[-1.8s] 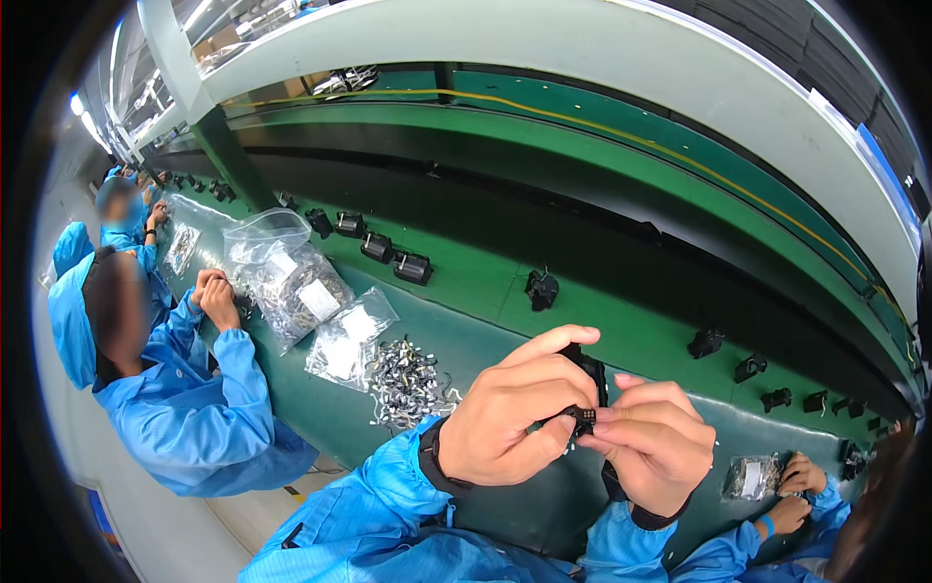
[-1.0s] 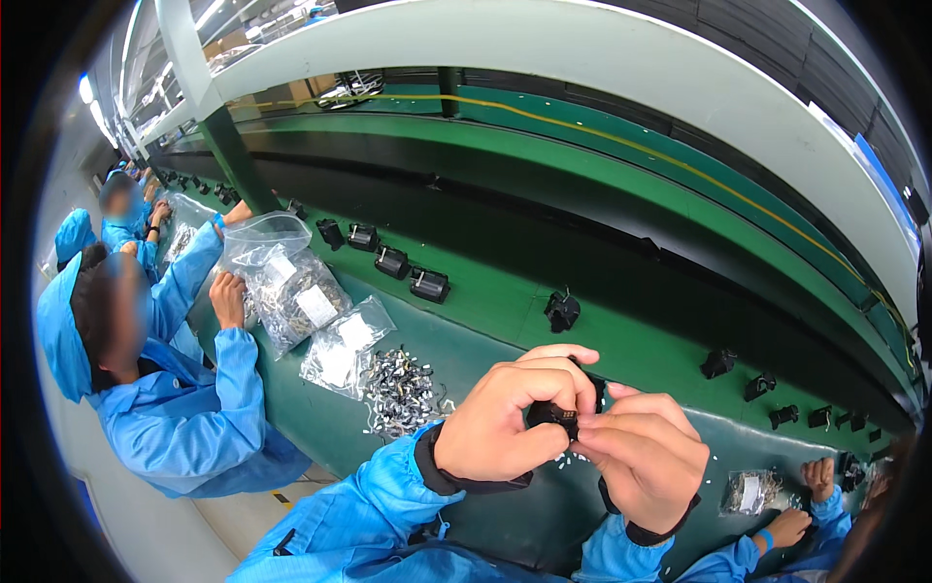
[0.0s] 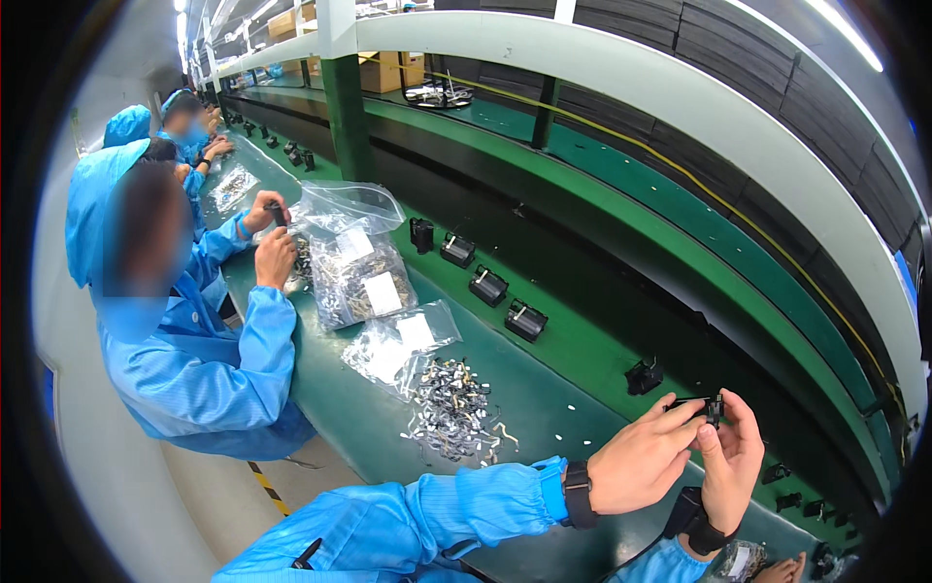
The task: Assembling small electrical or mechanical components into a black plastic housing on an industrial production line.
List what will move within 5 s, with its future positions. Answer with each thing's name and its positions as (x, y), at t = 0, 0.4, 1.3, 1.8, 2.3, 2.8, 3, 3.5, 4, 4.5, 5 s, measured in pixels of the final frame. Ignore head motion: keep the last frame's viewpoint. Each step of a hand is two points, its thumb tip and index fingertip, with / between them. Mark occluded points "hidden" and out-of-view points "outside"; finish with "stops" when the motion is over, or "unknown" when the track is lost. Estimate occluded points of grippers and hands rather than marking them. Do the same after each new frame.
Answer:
black plastic housing: (702, 410) (737, 439) (616, 357) (632, 369) (640, 367) (639, 370) (716, 435) stops
thin flex ribbon cable: (507, 434) (507, 434) (507, 434) (507, 434) (507, 434) (507, 434) (507, 434) (507, 434) (496, 429) (541, 416) (605, 464)
left hand: (682, 455)/(705, 412) (682, 554)/(735, 503) (613, 572)/(634, 572) (602, 577)/(629, 577) (594, 578)/(620, 576) (595, 579)/(623, 576) outside/(618, 581) outside outside (598, 560)/(617, 558) (597, 462)/(608, 455)
right hand: (701, 428)/(722, 394) (753, 439)/(764, 414) (615, 374)/(628, 333) (538, 403)/(533, 386) (630, 382)/(636, 379) (621, 396)/(626, 392) (540, 429)/(538, 415) (531, 438)/(530, 421) (505, 430)/(506, 425) (549, 429)/(550, 421) (608, 470)/(604, 464)

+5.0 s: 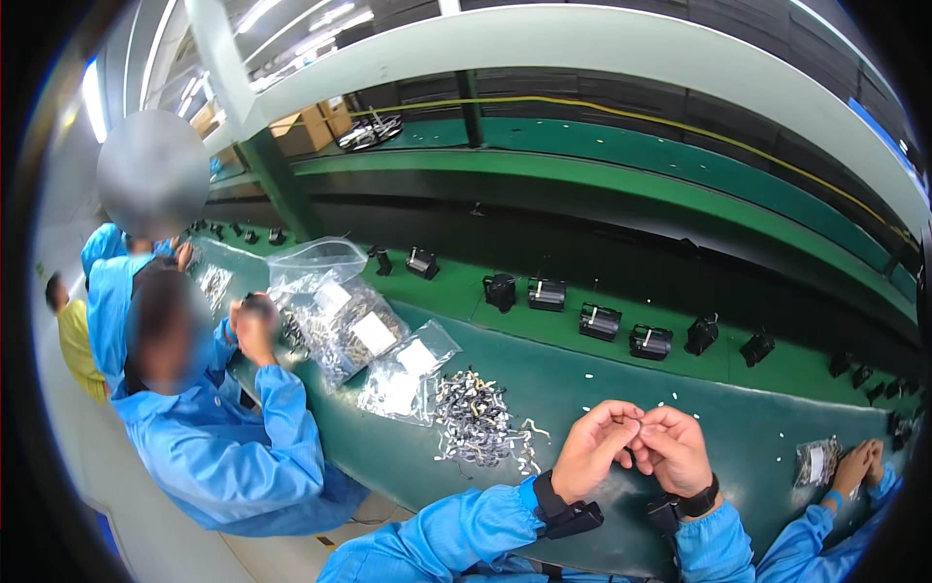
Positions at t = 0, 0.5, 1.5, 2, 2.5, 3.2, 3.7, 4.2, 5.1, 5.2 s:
black plastic housing: (546, 294) (546, 294) (546, 294) (546, 294) (546, 294) (546, 294) (546, 294) (546, 294) (712, 278) (663, 257)
thin flex ribbon cable: (638, 424) (633, 412) (647, 442) (648, 446) (644, 445) (645, 453) (648, 448) (649, 439) hidden hidden
left hand: (631, 425)/(640, 415) (625, 419)/(628, 415) (633, 452)/(639, 443) (636, 457)/(643, 447) (630, 450)/(636, 444) (641, 451)/(646, 460) (645, 457)/(649, 441) (646, 443)/(648, 434) (665, 457)/(665, 449) (663, 460)/(663, 452)
right hand: (645, 428)/(640, 424) (639, 421)/(639, 413) (651, 451)/(658, 440) (650, 451)/(655, 443) (659, 440)/(661, 438) (649, 456)/(654, 443) (653, 447)/(656, 437) (667, 421)/(665, 412) (681, 294)/(698, 270) (628, 277)/(642, 250)

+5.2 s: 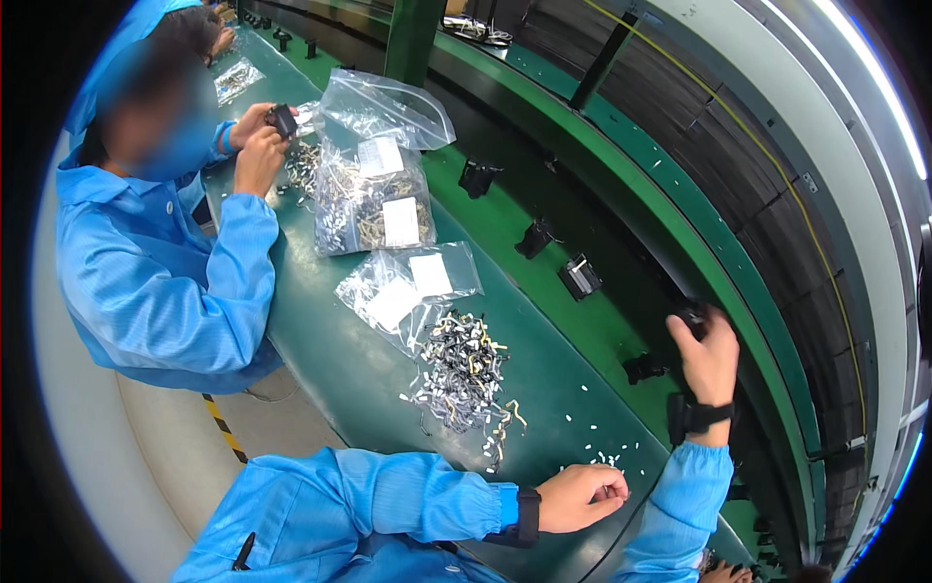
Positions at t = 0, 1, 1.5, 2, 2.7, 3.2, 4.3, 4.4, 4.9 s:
black plastic housing: (693, 321) (682, 451) (667, 510) (667, 510) (667, 510) (667, 510) hidden hidden hidden
black plastic housing: (580, 277) (660, 397) (691, 531) (623, 478) (617, 499) (610, 502) (647, 476) (650, 481) (649, 496)
thin flex ribbon cable: hidden hidden hidden hidden (608, 496) (650, 498) (619, 518) (618, 513) (610, 524)
left hand: (619, 503)/(621, 496) (608, 508)/(609, 503) (607, 510)/(607, 503) (598, 457)/(600, 454) (600, 495)/(610, 489) (595, 477)/(602, 472) (621, 472)/(622, 437) (626, 479)/(627, 445) (607, 507)/(627, 455)
right hand: (678, 322)/(698, 306) (644, 415)/(672, 365) (663, 542)/(695, 509) (569, 505)/(606, 470) (606, 502)/(614, 488) (643, 503)/(654, 492) (630, 520)/(647, 518) (621, 520)/(639, 518) (627, 507)/(635, 506)

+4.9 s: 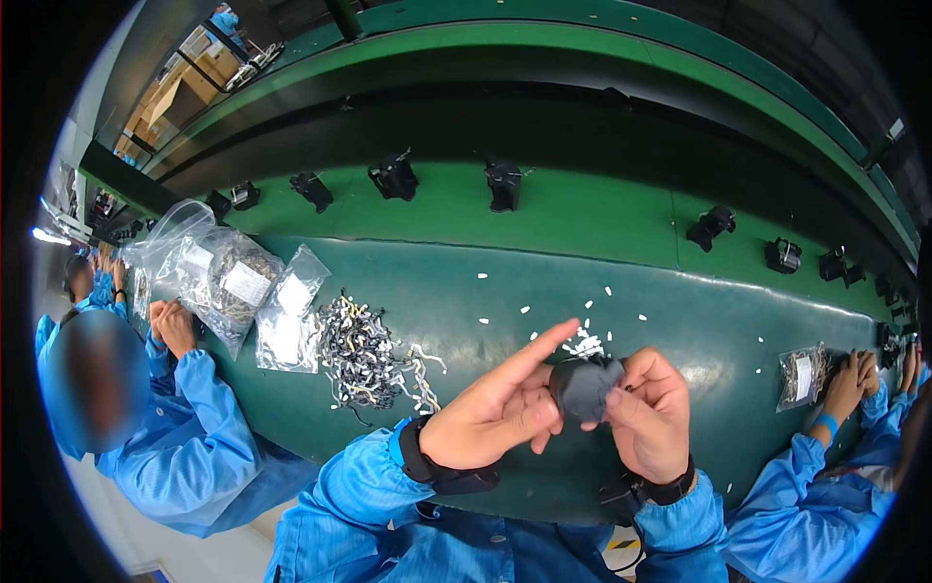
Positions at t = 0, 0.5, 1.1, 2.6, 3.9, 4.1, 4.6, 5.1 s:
black plastic housing: (585, 388) (563, 388) (560, 391) (543, 377) (549, 386) (556, 383) (561, 399) (558, 401)
thin flex ribbon cable: (592, 432) (583, 455) (566, 428) (545, 420) (551, 422) (556, 416) (559, 424) (559, 410)
left hand: (560, 418)/(570, 326) (543, 359)/(574, 363) (555, 390)/(572, 342) (533, 354)/(553, 352) (562, 449)/(551, 316) (561, 433)/(559, 320) (566, 440)/(581, 350) (558, 427)/(578, 365)
right hand: (609, 395)/(625, 387) (587, 442)/(608, 426) (569, 424)/(589, 416) (565, 429)/(559, 409) (569, 435)/(563, 396) (578, 425)/(571, 392) (577, 438)/(577, 411) (576, 437)/(576, 413)

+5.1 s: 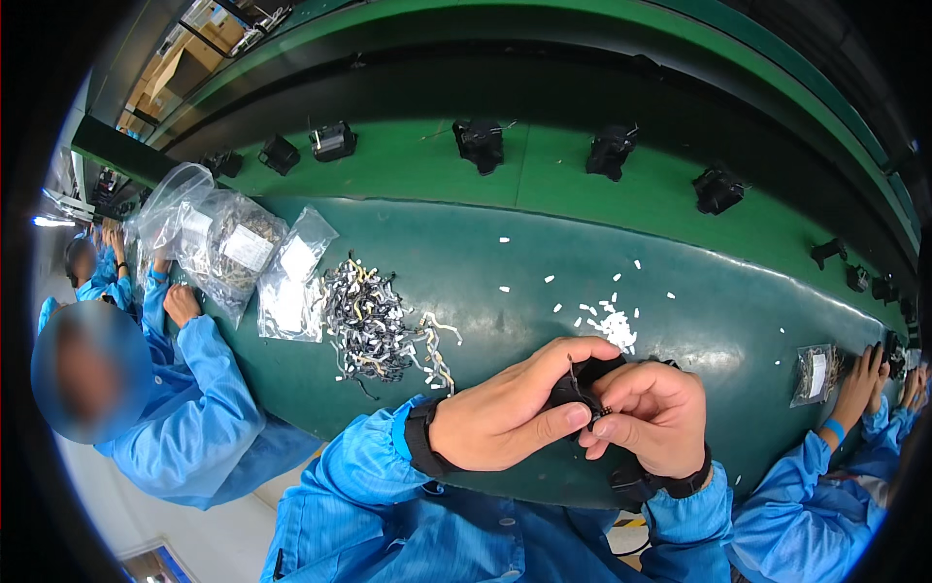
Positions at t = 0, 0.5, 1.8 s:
black plastic housing: (582, 386) (581, 384) (554, 348)
thin flex ribbon cable: (582, 396) (574, 378) (581, 393)
left hand: (581, 416)/(606, 348) (577, 396)/(597, 346) (553, 367)/(557, 358)

